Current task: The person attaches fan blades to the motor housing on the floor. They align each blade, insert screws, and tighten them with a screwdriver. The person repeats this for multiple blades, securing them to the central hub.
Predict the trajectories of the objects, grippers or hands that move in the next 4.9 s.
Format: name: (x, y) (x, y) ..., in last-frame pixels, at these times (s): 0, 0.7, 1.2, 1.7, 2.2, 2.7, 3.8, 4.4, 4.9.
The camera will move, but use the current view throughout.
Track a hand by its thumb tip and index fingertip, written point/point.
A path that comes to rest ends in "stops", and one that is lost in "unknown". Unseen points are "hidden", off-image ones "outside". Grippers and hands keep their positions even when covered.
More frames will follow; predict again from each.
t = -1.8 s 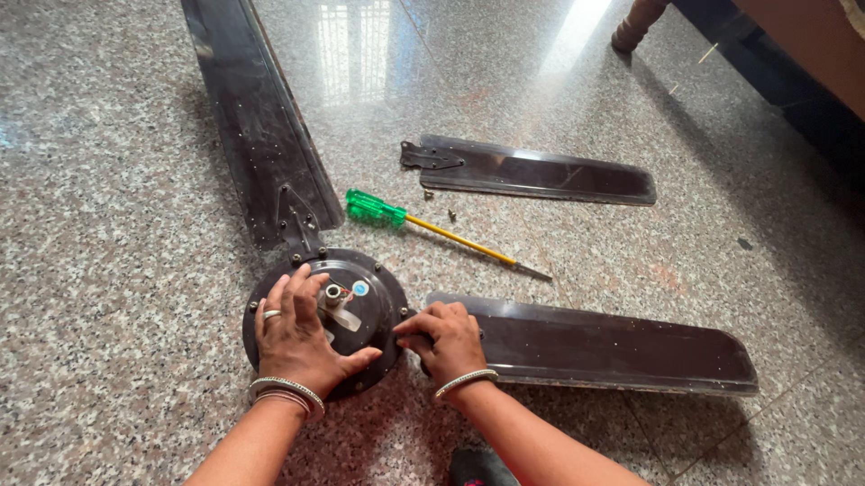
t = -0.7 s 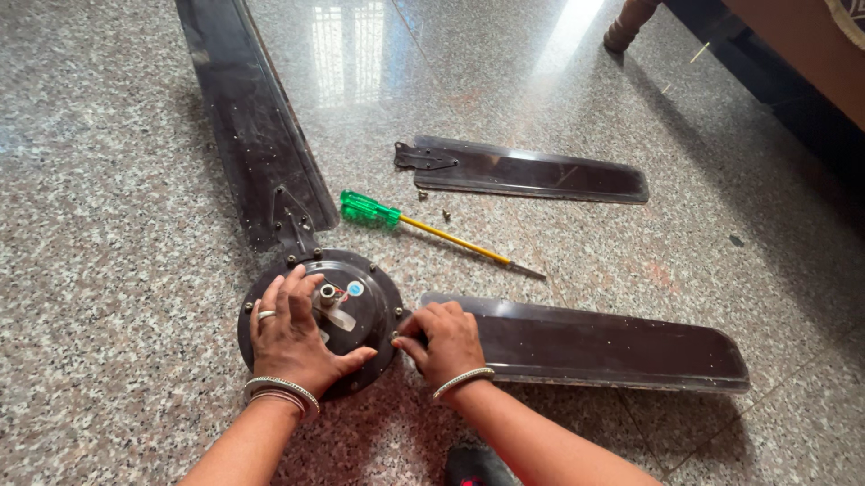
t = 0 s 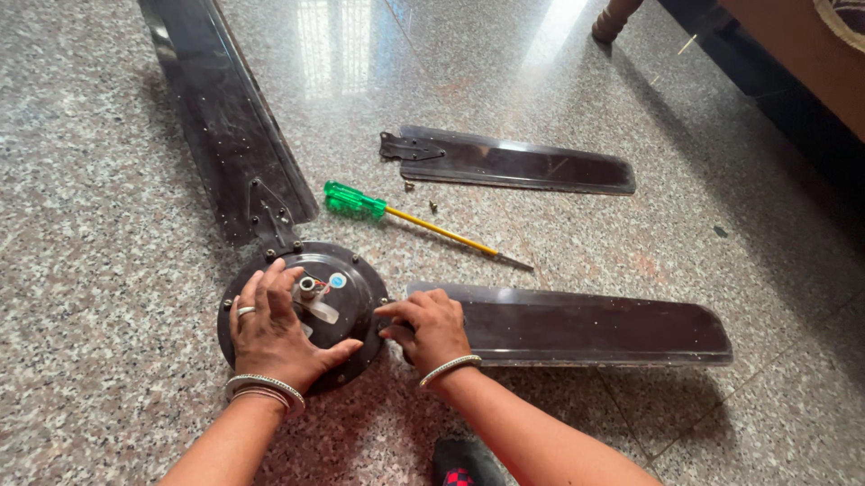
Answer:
green-handled screwdriver with yellow shaft: (422, 223) (422, 223) (422, 223) (422, 223) (420, 224) (421, 226) (383, 212) (484, 139) (460, 160)
left hand: (355, 347)/(293, 266) (351, 348)/(288, 268) (354, 350)/(291, 269) (351, 349)/(287, 270) (351, 354)/(291, 268) (353, 351)/(290, 268) (347, 352)/(291, 267) (353, 357)/(289, 272) (341, 361)/(288, 270)
right hand: (383, 333)/(383, 320) (380, 332)/(378, 319) (377, 332)/(382, 326) (403, 296)/(403, 280) (489, 271)/(480, 259) (469, 274)/(475, 268) (468, 244)/(461, 238) (435, 261)/(434, 244) (398, 282)/(408, 260)

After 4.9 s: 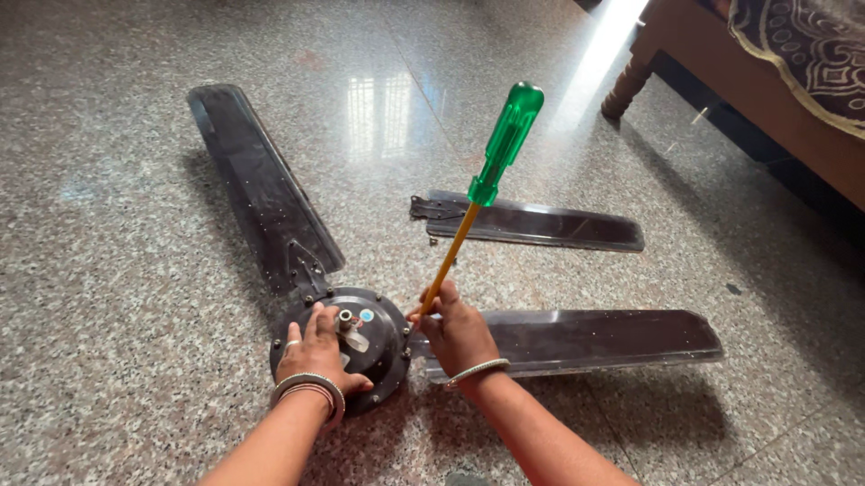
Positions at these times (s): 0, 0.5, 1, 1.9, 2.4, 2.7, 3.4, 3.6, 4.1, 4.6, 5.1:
green-handled screwdriver with yellow shaft: (470, 216) (477, 223) (471, 226) (441, 230) (455, 247) (439, 241) (454, 239) (462, 229) (456, 235) (441, 234) (470, 238)
right hand: (420, 316)/(429, 297) (421, 312)/(438, 295) (420, 312)/(436, 295) (412, 312)/(412, 307) (412, 319)/(425, 315) (419, 315)/(409, 308) (412, 318)/(426, 310) stops

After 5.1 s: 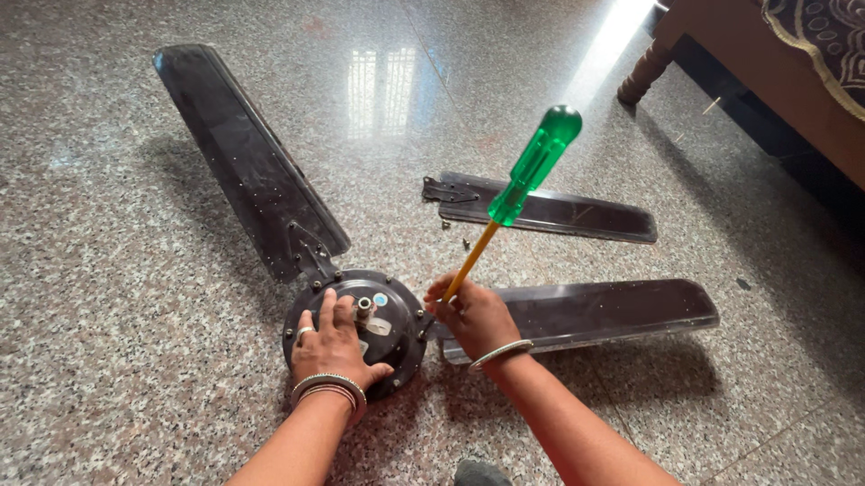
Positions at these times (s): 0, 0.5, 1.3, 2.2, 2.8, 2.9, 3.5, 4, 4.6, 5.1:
green-handled screwdriver with yellow shaft: (492, 228) (453, 226) (475, 224) (468, 221) (467, 232) (467, 229) (485, 219) (481, 211) (460, 214) (447, 222)
right hand: (429, 304)/(435, 297) (427, 305)/(430, 297) (440, 302)/(428, 290) (426, 303)/(439, 301) (431, 307)/(424, 296) (430, 308)/(427, 299) (425, 307)/(445, 301) (446, 294)/(436, 279) (429, 294)/(436, 284) (424, 296)/(444, 292)

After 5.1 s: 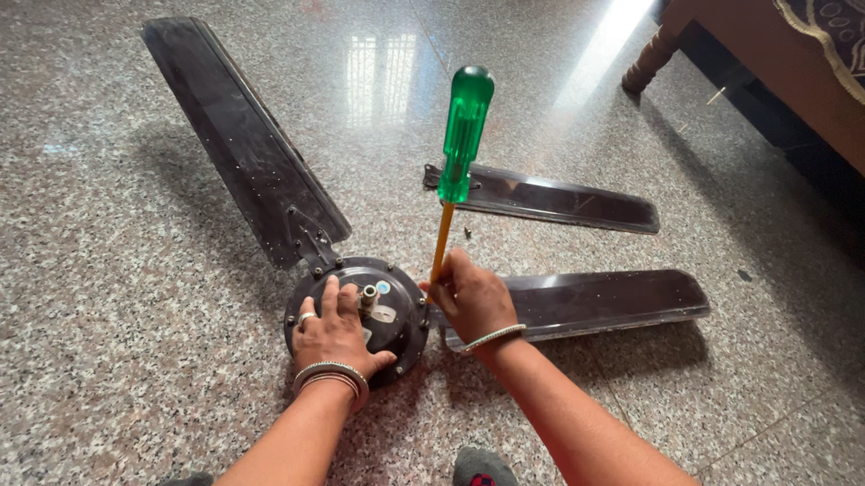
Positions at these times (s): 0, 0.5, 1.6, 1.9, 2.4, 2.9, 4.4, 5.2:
green-handled screwdriver with yellow shaft: (449, 208) (486, 203) (493, 214) (471, 222) (498, 206) (498, 205) (484, 209) (479, 207)
right hand: (425, 282)/(445, 278) (440, 278)/(433, 275) (443, 276)/(437, 263) (439, 289)/(429, 283) (442, 278)/(448, 274) (447, 279)/(440, 261) (445, 278)/(437, 271) (431, 277)/(448, 274)

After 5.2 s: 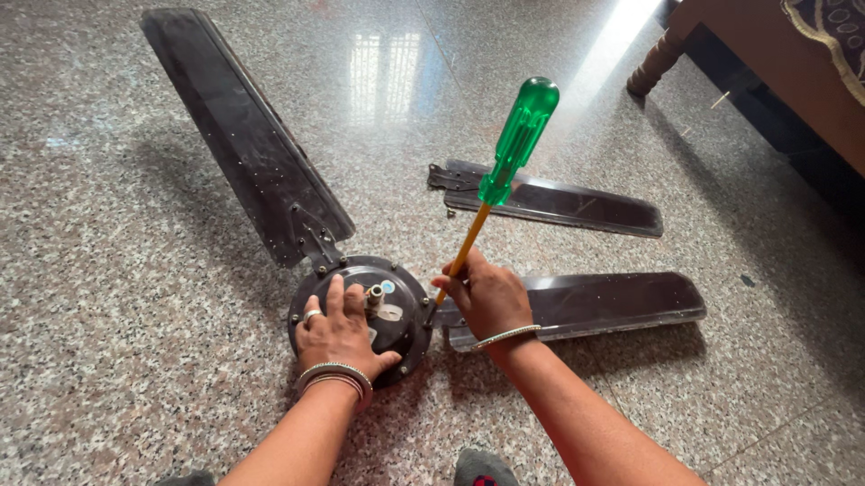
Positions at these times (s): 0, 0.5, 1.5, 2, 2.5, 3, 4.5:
green-handled screwdriver with yellow shaft: (484, 209) (467, 217) (490, 201) (473, 210) (474, 217) (498, 209) (466, 216)
right hand: (434, 279)/(452, 276) (439, 285)/(432, 279) (447, 271)/(444, 270) (442, 278)/(435, 273) (441, 278)/(439, 273) (449, 267)/(445, 266) (444, 276)/(433, 262)

